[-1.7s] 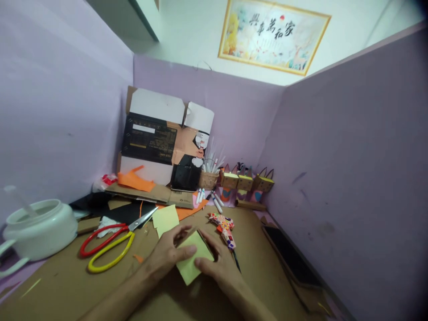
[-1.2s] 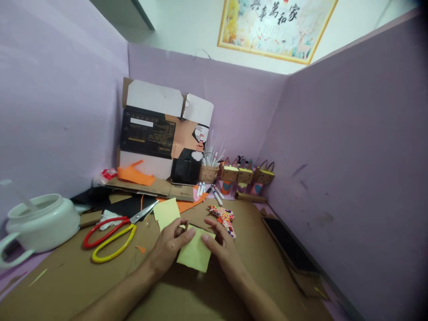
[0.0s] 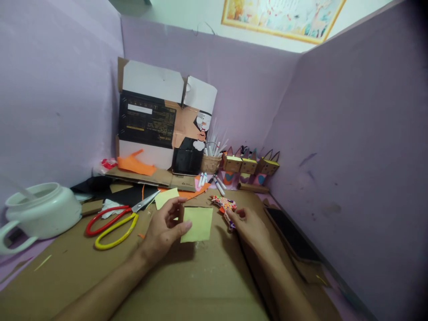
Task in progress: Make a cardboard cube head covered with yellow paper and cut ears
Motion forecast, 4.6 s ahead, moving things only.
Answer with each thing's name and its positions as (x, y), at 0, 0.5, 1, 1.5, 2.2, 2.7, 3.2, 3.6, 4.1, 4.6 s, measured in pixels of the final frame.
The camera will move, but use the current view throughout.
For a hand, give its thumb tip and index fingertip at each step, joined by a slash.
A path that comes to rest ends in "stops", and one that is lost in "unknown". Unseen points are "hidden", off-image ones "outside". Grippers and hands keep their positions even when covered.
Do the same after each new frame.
cardboard cube covered with yellow paper: (196, 224) (194, 222) (187, 219) (180, 216) stops
floral hot glue gun: (225, 210) (234, 194) (232, 203) (219, 215) (219, 218) stops
left hand: (191, 221)/(186, 202) (190, 217)/(183, 200) (188, 216)/(180, 199) stops
right hand: (226, 209)/(233, 215) (232, 205)/(235, 206) (226, 216)/(222, 205) (213, 231)/(207, 219) (213, 233)/(207, 221) (214, 234)/(211, 228) (215, 234)/(214, 234) stops

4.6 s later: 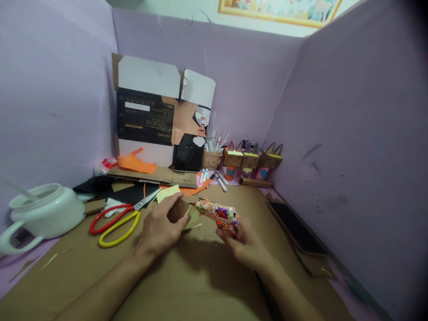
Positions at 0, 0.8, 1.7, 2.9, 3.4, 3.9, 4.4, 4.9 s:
cardboard cube covered with yellow paper: (183, 213) (185, 213) (183, 212) (179, 207) (182, 203) (184, 202) (189, 206) (194, 197)
floral hot glue gun: (221, 215) (222, 215) (222, 215) (231, 213) (219, 224) (217, 222) (217, 219) (232, 200)
left hand: (186, 214)/(182, 193) (186, 214)/(181, 193) (186, 215)/(183, 194) (183, 212)/(178, 188) (179, 211)/(172, 186) (180, 211)/(174, 186) (185, 198)/(181, 192) (184, 195)/(183, 185)
right hand: (218, 230)/(219, 231) (220, 229)/(221, 230) (218, 231)/(220, 233) (226, 227)/(221, 219) (224, 230)/(218, 208) (225, 225)/(217, 208) (224, 224)/(219, 204) (224, 205)/(220, 207)

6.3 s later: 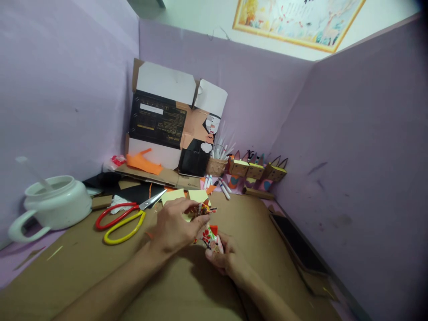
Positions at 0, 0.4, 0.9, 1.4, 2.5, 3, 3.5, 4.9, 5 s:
floral hot glue gun: (209, 232) (204, 235) (212, 222) (211, 221) (201, 238) (205, 231) (211, 224) (204, 227) (203, 227)
small dark scrap of dried glue: hidden hidden (183, 200) (178, 210) hidden hidden hidden hidden hidden
left hand: (205, 214)/(200, 209) (199, 215)/(196, 219) (185, 199)/(185, 201) (179, 207)/(179, 206) (198, 223)/(197, 217) (194, 218)/(196, 214) (201, 233)/(202, 243) (185, 209)/(186, 217) (185, 205)/(187, 211)
right hand: (203, 252)/(204, 247) (203, 260)/(198, 247) (213, 246)/(218, 245) (214, 244)/(216, 240) (206, 265)/(204, 259) (207, 255)/(207, 248) (206, 246)/(211, 244) (204, 251)/(203, 244) (205, 250)/(205, 244)

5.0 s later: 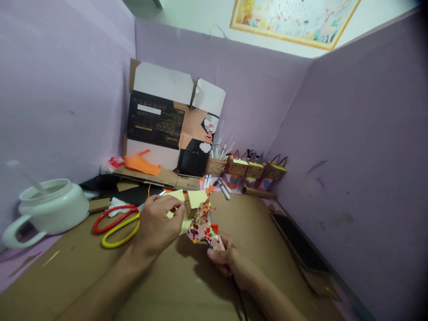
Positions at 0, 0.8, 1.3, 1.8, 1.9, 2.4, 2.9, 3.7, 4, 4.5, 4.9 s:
floral hot glue gun: (203, 228) (207, 236) (214, 214) (237, 208) (236, 209) stops
small dark scrap of dried glue: hidden hidden (178, 209) (185, 209) (185, 209) (186, 219) (193, 220) (205, 222) (202, 224) (196, 229) (203, 229)
left hand: (184, 207)/(186, 213) (199, 225)/(201, 231) (178, 206)/(177, 208) (180, 205)/(184, 206) (181, 206)/(185, 207) (188, 217)/(183, 224) unknown
right hand: (205, 252)/(205, 246) (201, 260)/(202, 247) (219, 234)/(216, 225) (239, 212)/(240, 213) (241, 213)/(244, 214) (245, 211)/(246, 208) (244, 215)/(241, 212) (228, 231)/(222, 224) (205, 231)/(198, 232) (200, 229)/(197, 238) (208, 227)/(207, 237)

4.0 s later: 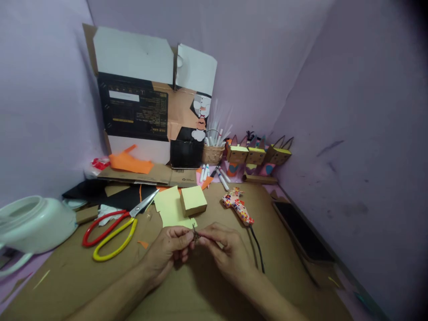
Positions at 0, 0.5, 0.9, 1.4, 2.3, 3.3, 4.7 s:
small dark scrap of dried glue: (195, 232) (189, 239) (195, 240) (193, 237) (211, 217) (210, 212) (197, 229)
left hand: (196, 234)/(193, 245) (190, 236)/(192, 256) (195, 241)/(195, 259) (198, 241)/(187, 249) (177, 215)/(189, 221) (179, 223)/(202, 227) (192, 229)/(190, 225)
right hand: (199, 241)/(191, 242) (193, 238)/(191, 248) (201, 237)/(201, 247) (195, 229)/(196, 250) (208, 218)/(208, 236) (210, 212)/(207, 210) (202, 222)/(199, 242)

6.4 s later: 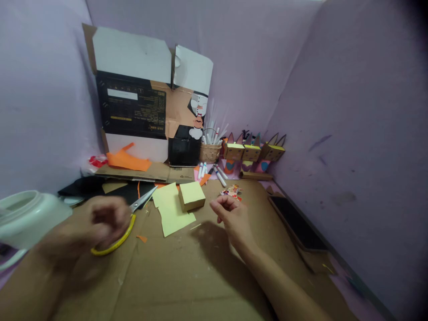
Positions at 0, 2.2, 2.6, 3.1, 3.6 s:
cardboard cube covered with yellow paper: (192, 196) (197, 230) (203, 235) (202, 235) (195, 220)
right hand: (210, 202)/(214, 206) (196, 260)/(196, 212) (199, 259)/(191, 207) (196, 255)/(192, 206) (206, 245)/(206, 192)

